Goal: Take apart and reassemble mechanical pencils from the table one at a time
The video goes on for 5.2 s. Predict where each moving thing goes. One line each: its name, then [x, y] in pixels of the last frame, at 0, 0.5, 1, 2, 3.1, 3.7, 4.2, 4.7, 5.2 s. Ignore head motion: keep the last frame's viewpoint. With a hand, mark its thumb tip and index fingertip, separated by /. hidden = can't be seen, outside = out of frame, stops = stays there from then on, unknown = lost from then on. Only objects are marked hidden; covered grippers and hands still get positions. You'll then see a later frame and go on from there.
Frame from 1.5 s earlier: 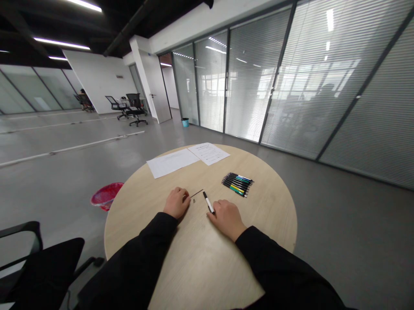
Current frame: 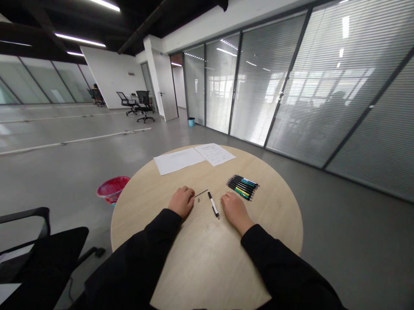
white and black pencil barrel: [213, 205] [213, 205] [213, 205] [213, 205] [217, 200] [225, 192] [224, 192] [222, 196] [217, 200]
thin inner lead tube: [200, 194] [200, 194] [200, 194] [200, 194] [194, 185] [196, 184] [199, 187] [200, 191] [201, 196]
left hand: [192, 198]/[194, 198] [194, 198]/[195, 197] [194, 199]/[195, 198] [192, 195]/[194, 198] [189, 190]/[191, 188] [190, 188]/[190, 187] [192, 189]/[192, 189] [193, 190]/[194, 190] [201, 197]/[202, 192]
right hand: [223, 200]/[223, 204] [225, 200]/[226, 203] [226, 198]/[226, 201] [224, 200]/[225, 203] [221, 206]/[222, 209] [231, 198]/[231, 199] [230, 198]/[230, 200] [230, 199]/[229, 201] [225, 203]/[223, 204]

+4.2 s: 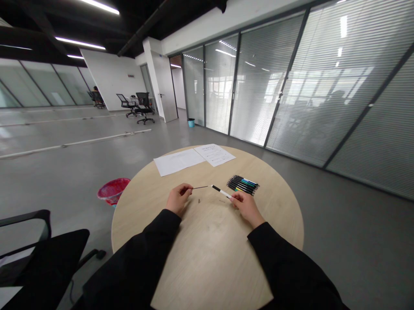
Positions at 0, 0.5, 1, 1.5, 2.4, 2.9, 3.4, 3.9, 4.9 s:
white and black pencil barrel: [224, 193] [222, 196] [217, 201] [217, 200] [225, 191] [229, 190] [229, 191] [223, 195] [222, 196]
thin inner lead tube: [199, 188] [201, 192] [201, 197] hidden hidden hidden hidden hidden hidden
small metal spring: hidden hidden hidden hidden hidden [222, 205] [212, 197] [202, 188] [205, 189]
left hand: [192, 190]/[193, 190] [193, 191]/[195, 191] [202, 197]/[202, 192] [201, 196]/[199, 198] [204, 198]/[205, 195] [221, 202]/[222, 204] [210, 196]/[213, 198] [202, 188]/[201, 188] [203, 189]/[203, 190]
right hand: [231, 198]/[231, 200] [230, 200]/[229, 201] [226, 203]/[223, 205] [226, 203]/[223, 204] [231, 196]/[228, 196] [233, 194]/[231, 194] [233, 195]/[230, 194] [229, 199]/[226, 199] [228, 200]/[225, 200]

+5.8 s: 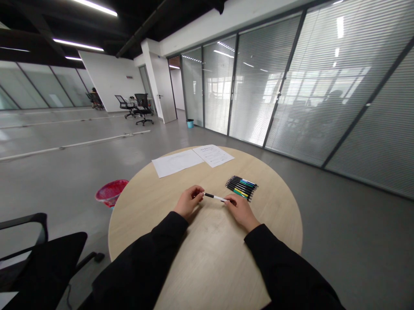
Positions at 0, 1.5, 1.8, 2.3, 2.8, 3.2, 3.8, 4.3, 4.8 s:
small pencil tip cone: hidden hidden [198, 202] [199, 193] [200, 194] stops
left hand: [205, 194]/[204, 193] [195, 199]/[197, 199] [201, 202]/[197, 206] [200, 191]/[197, 199] unknown

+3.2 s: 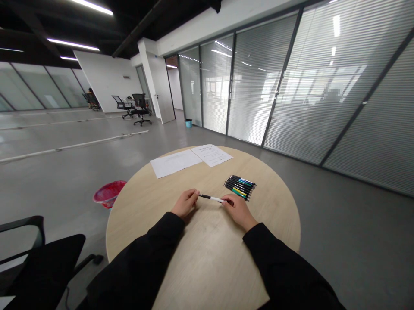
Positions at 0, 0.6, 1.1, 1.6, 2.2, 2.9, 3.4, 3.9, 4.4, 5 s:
left hand: [201, 191]/[196, 202] [202, 194]/[199, 199] [201, 192]/[197, 203] [201, 192]/[197, 205] [201, 192]/[196, 204] [202, 194]/[199, 199] [202, 194]/[201, 193] [202, 194]/[200, 195] [201, 193]/[197, 201] [201, 192]/[197, 203]

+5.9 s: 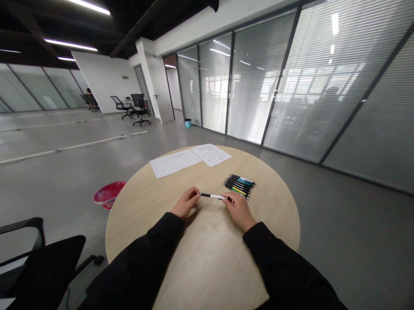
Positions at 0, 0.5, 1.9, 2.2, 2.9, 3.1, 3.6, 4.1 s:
white and black pencil barrel: [215, 196] [215, 197] [201, 201] [202, 202] stops
left hand: [201, 194]/[199, 198] [201, 192]/[197, 203] [199, 187]/[199, 189] [200, 188]/[201, 190] [204, 193]/[203, 194] stops
right hand: [223, 198]/[221, 199] [223, 198]/[221, 199] [210, 220]/[201, 211] [209, 222]/[201, 216] [206, 224]/[203, 222] stops

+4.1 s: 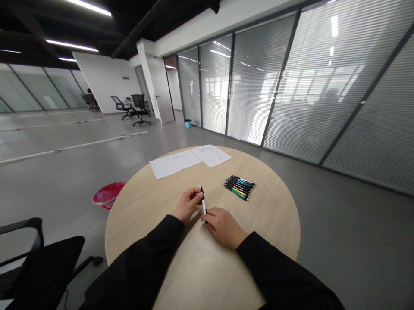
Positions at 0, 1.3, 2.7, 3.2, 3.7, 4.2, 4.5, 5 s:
white and black pencil barrel: [204, 205] [204, 205] [205, 200] [211, 199] [229, 196] [235, 195] stops
left hand: [205, 194]/[203, 196] [206, 194]/[203, 197] [199, 191]/[197, 191] [200, 193]/[197, 191] [205, 203]/[205, 200] [205, 205]/[206, 203] stops
right hand: [207, 225]/[204, 224] [207, 225]/[204, 223] [214, 210]/[214, 210] [223, 207]/[224, 210] [241, 202]/[239, 203] [245, 201]/[244, 203] stops

